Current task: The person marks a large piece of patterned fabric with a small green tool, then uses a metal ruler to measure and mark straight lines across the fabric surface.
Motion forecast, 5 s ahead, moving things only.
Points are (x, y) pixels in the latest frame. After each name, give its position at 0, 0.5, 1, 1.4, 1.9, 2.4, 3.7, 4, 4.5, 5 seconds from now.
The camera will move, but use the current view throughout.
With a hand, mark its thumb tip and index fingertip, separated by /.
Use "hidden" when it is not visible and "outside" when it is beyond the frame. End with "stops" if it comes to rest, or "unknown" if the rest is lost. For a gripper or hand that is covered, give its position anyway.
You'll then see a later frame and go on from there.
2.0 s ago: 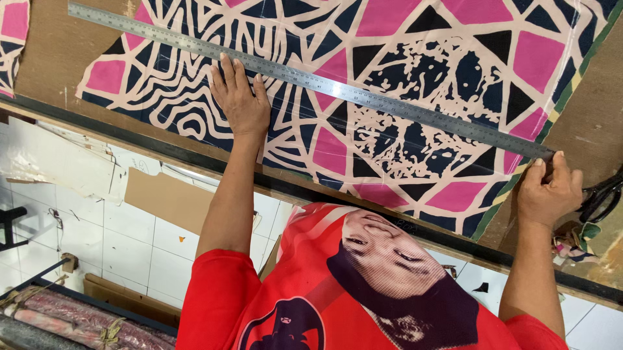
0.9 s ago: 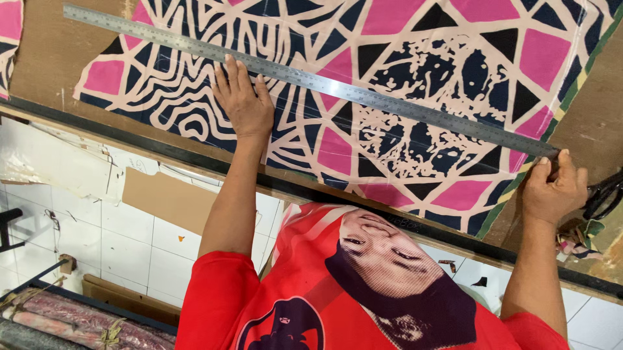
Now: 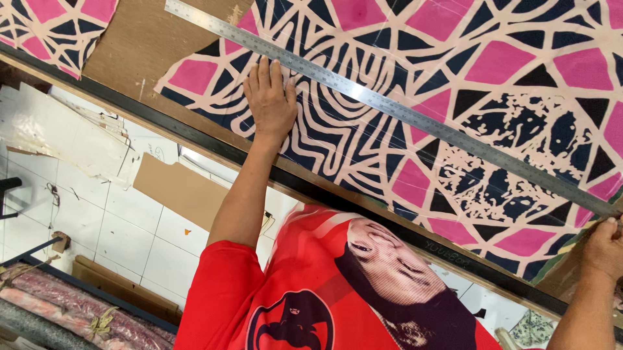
long metal ruler: (391, 107) (391, 109) (345, 86) (317, 73) (240, 38) (219, 27) (394, 92) (404, 101) (441, 125) (476, 142)
white tailor's chalk: hidden hidden (605, 176) (338, 53) (246, 26) (222, 14) (401, 82) (414, 93) hidden hidden
left hand: (290, 82)/(275, 62) (276, 68)/(256, 48) (276, 60)/(238, 38) (270, 58)/(234, 37) (268, 61)/(235, 39) (271, 59)/(241, 36) (392, 104)/(379, 84) (411, 117)/(400, 95) (423, 119)/(402, 99) (465, 150)/(470, 136)
right hand: (611, 217)/(602, 213) (622, 210)/(613, 205) (592, 164)/(597, 156) (339, 57)/(337, 40) (251, 25)/(248, 24) (227, 18)/(226, 14) (414, 92)/(409, 86) (423, 107)/(425, 105) (542, 176)/(546, 168) (566, 188)/(572, 184)

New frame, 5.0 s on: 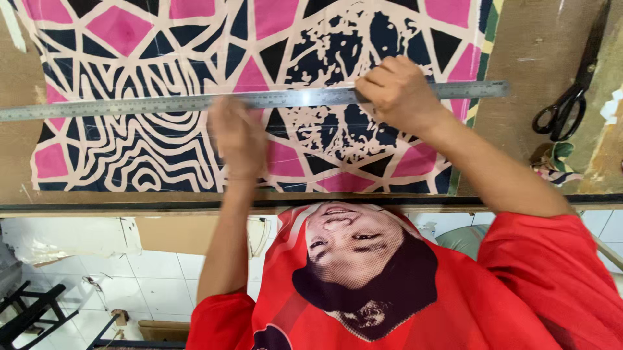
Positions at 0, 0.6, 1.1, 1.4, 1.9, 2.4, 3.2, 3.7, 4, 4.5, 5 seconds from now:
long metal ruler: (255, 100) (273, 98) (277, 95) (287, 100) (285, 83) (304, 121) (275, 94) outside (558, 33) (545, 3) outside
white tailor's chalk: hidden hidden (494, 54) (552, 52) (532, 110) (490, 125) (423, 150) (528, 112) (550, 97) (517, 66) (509, 59)
left hand: (252, 113)/(241, 101) (354, 120)/(354, 93) (356, 117)/(353, 92) (355, 114)/(353, 90) (357, 84)/(364, 71) (363, 123)/(364, 116) (306, 164)/(307, 145) (289, 174)/(286, 158) (284, 174)/(279, 159) (269, 177)/(265, 167) (256, 178)/(252, 171)
right hand: (362, 92)/(362, 86) (371, 93)/(373, 87) (477, 82)/(473, 74) (536, 79)/(534, 77) (534, 120)/(537, 113) (478, 124)/(477, 120) (442, 142)/(444, 138) (545, 108)/(551, 111) (565, 84)/(575, 81) (544, 53)/(546, 52) (543, 51)/(546, 44)

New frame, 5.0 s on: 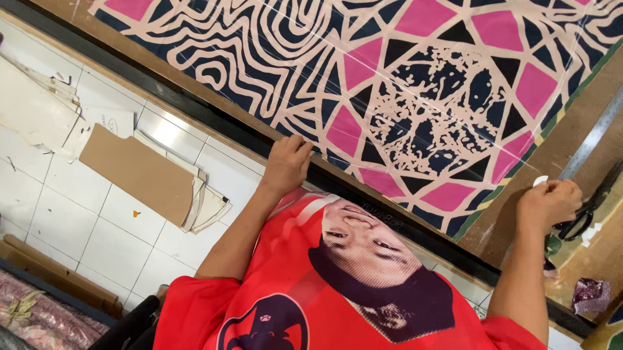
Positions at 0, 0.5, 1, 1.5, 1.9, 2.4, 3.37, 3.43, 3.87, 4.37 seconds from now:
white tailor's chalk: (540, 181) (567, 208) stops
left hand: (311, 155)/(313, 147) (231, 106)/(230, 97) outside outside (189, 24)/(189, 24) outside outside outside outside outside
right hand: (545, 191)/(550, 187) (510, 182)/(510, 181) (337, 88)/(337, 83) outside outside outside outside outside outside outside

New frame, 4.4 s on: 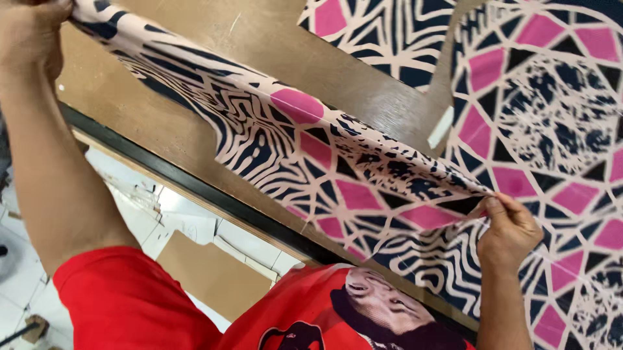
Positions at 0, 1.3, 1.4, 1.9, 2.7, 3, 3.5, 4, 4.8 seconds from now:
smaller cut piece of pink and navy patterned fabric: (292, 146) outside outside outside outside outside outside outside outside
left hand: (69, 6)/outside (317, 241)/(319, 248) (336, 250)/(338, 250) (373, 258)/(373, 261) (474, 323)/(485, 310) (476, 318)/(481, 313) (488, 324)/(480, 324) (501, 336)/(494, 331) (502, 315)/(493, 315)
right hand: (494, 198)/(497, 192) outside outside outside outside (519, 346)/(522, 340) outside outside outside

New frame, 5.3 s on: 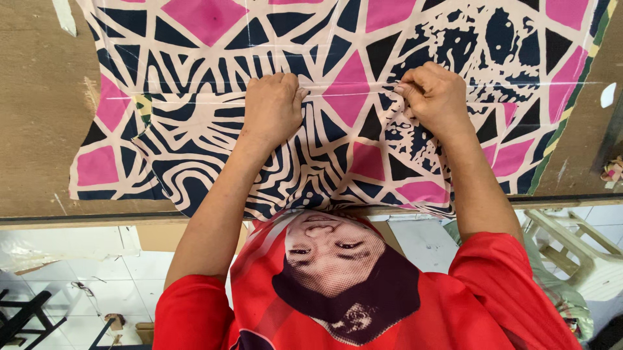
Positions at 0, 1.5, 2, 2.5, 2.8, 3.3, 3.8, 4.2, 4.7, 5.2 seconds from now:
smaller cut piece of pink and navy patterned fabric: (331, 151) (341, 151) (339, 151) (339, 152) (340, 150) (341, 151) stops
left hand: (303, 90)/(293, 95) (309, 93)/(295, 98) (307, 91)/(296, 96) (307, 92)/(298, 97) (308, 92)/(298, 97) (315, 92)/(313, 92) (313, 91)/(309, 93) (315, 93)/(314, 92) (311, 95)/(329, 82) (312, 98)/(337, 83)
right hand: (398, 85)/(403, 84) (402, 84)/(412, 89) (400, 85)/(412, 87) (400, 85)/(411, 87) (400, 85)/(410, 88) (403, 85)/(410, 88) (405, 85)/(415, 90) (408, 83)/(417, 88) (408, 80)/(418, 86) (405, 79)/(416, 82)

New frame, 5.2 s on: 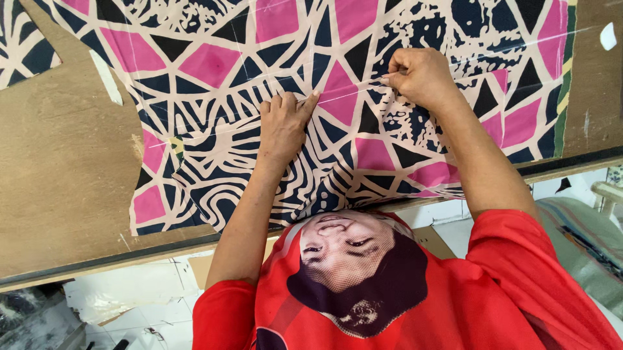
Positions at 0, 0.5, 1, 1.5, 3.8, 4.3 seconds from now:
smaller cut piece of pink and navy patterned fabric: (338, 150) (333, 152) (330, 153) (331, 153) (29, 269) (35, 169)
left hand: (299, 109)/(318, 92) (295, 106)/(310, 94) (292, 113)/(312, 99) (290, 115)/(311, 100) outside (16, 176)/outside
right hand: (382, 77)/(393, 78) (380, 82)/(390, 79) (408, 82)/(413, 77) (406, 81)/(415, 74) (133, 187)/(116, 184) (124, 162)/(100, 134)

